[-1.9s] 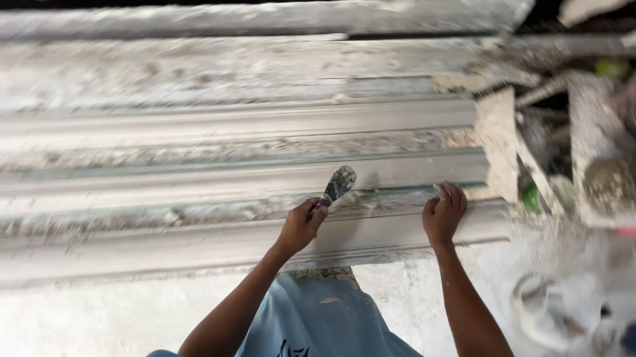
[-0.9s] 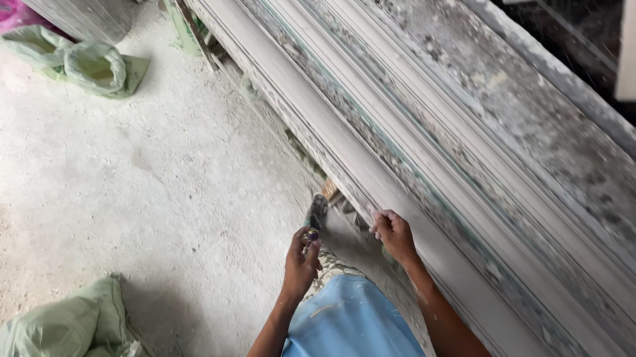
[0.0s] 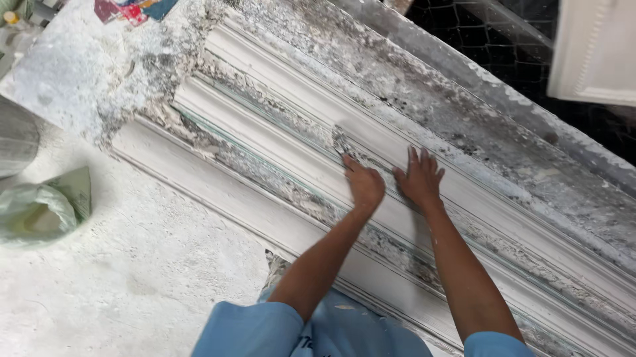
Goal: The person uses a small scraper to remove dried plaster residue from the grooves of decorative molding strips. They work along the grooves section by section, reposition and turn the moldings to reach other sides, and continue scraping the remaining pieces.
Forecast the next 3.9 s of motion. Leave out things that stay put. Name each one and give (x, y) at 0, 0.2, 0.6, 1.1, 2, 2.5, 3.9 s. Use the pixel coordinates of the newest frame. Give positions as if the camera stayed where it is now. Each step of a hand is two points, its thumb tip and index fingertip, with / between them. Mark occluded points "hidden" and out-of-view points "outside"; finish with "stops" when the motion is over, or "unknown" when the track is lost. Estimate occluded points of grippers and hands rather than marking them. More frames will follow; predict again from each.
small metal scraper with purple handle: (345, 152) (297, 124) (287, 119) (292, 124) (290, 122) (307, 141) (459, 230)
left hand: (359, 157)/(326, 143) (335, 144)/(307, 136) (317, 139)/(289, 132) (315, 133)/(289, 124) (305, 126)/(283, 116) (289, 147)/(294, 133) (437, 231)/(446, 229)
right hand: (387, 163)/(409, 137) (389, 164)/(413, 142) (387, 174)/(413, 143) (386, 175)/(412, 141) (384, 176)/(413, 141) (400, 183)/(422, 164) (446, 299)/(462, 288)

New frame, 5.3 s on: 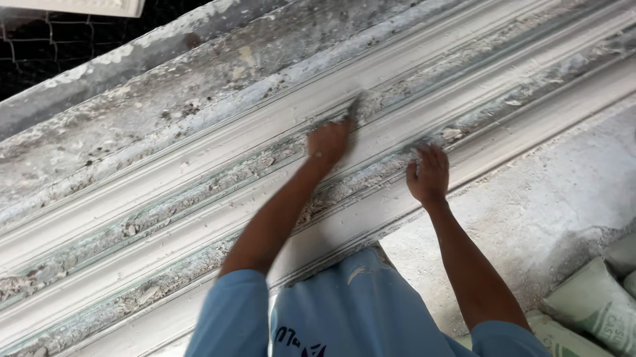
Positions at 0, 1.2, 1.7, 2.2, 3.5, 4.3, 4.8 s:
small metal scraper with purple handle: (350, 113) (388, 101) (441, 71) (477, 58) (476, 67) (471, 54) (472, 48)
left hand: (339, 131)/(343, 123) (393, 117)/(385, 102) (448, 82)/(449, 74) (472, 71)/(470, 65) (479, 78)/(479, 58) (471, 66)/(476, 51) (465, 66)/(471, 52)
right hand: (410, 154)/(414, 140) (517, 97)/(524, 81) (523, 98)/(528, 83) (627, 59)/outside outside outside outside

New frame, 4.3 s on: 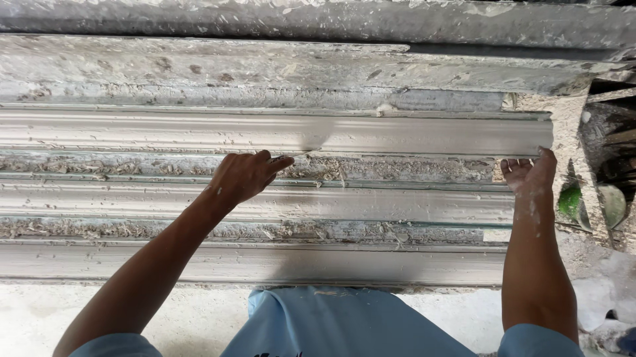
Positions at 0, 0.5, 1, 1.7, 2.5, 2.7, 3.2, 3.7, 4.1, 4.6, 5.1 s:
small metal scraper with purple handle: (286, 159) (304, 150) (310, 153) (365, 149) (375, 150) (470, 152) (486, 159) (523, 169) (380, 155) (335, 158) (379, 160)
left hand: (278, 171)/(293, 159) (284, 165)/(303, 153) (297, 168)/(311, 154) (345, 159)/(354, 145) (373, 164)/(384, 148) (448, 165)/(463, 150) (479, 170)/(495, 156) (515, 179)/(527, 167) (359, 171)/(386, 158) (300, 165)/(320, 162) (354, 169)/(368, 162)
right hand: (542, 137)/(527, 140) (518, 160)/(548, 149) (458, 236)/(467, 223) (455, 231)/(467, 218) (467, 232)/(483, 221) (470, 231)/(487, 219) (468, 236)/(485, 224) (472, 238)/(485, 224) stops

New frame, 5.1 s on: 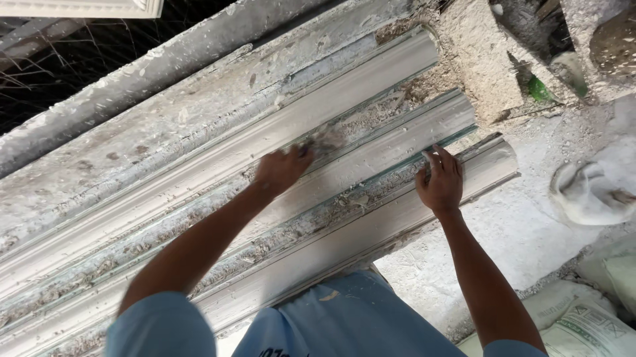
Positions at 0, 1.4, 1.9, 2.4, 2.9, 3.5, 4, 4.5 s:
small metal scraper with purple handle: (310, 148) (328, 139) (233, 253) outside outside outside outside outside
left hand: (293, 167)/(302, 154) (326, 156)/(323, 147) (245, 278)/(232, 266) outside outside outside outside outside
right hand: (424, 166)/(426, 151) (422, 160)/(422, 142) (375, 165)/(375, 152) outside/(153, 356) outside outside outside outside

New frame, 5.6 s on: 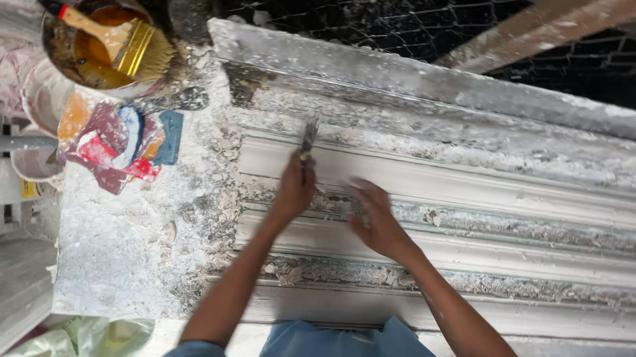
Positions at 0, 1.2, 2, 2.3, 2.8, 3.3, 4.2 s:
small metal scraper with purple handle: (307, 146) (330, 137) (422, 147) (544, 169) (556, 168) (635, 185) outside
left hand: (306, 161)/(307, 151) (322, 138)/(322, 135) (410, 153)/(408, 148) (539, 168)/(530, 160) (548, 171)/(529, 164) (624, 187)/(612, 181) outside
right hand: (351, 220)/(349, 186) (351, 139)/(343, 134) (439, 155)/(434, 151) (563, 174)/(560, 172) (581, 175)/(575, 174) outside outside

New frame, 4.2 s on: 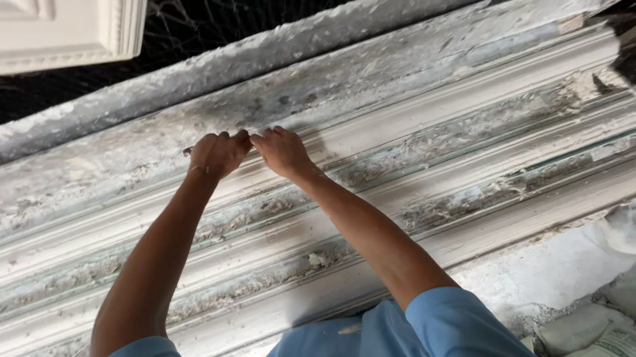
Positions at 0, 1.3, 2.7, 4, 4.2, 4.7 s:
small metal scraper with purple handle: (246, 142) (438, 82) (516, 57) (493, 70) (462, 139) (329, 322)
left hand: (255, 138)/(249, 135) (429, 86)/(430, 79) (543, 41)/(519, 49) (493, 95)/(489, 83) (466, 150)/(460, 138) (339, 331)/(343, 326)
right hand: (253, 142)/(251, 137) (595, 42)/(567, 60) (589, 166)/(587, 165) (589, 162)/(585, 163) (591, 154)/(588, 153) (371, 259)/(374, 256)

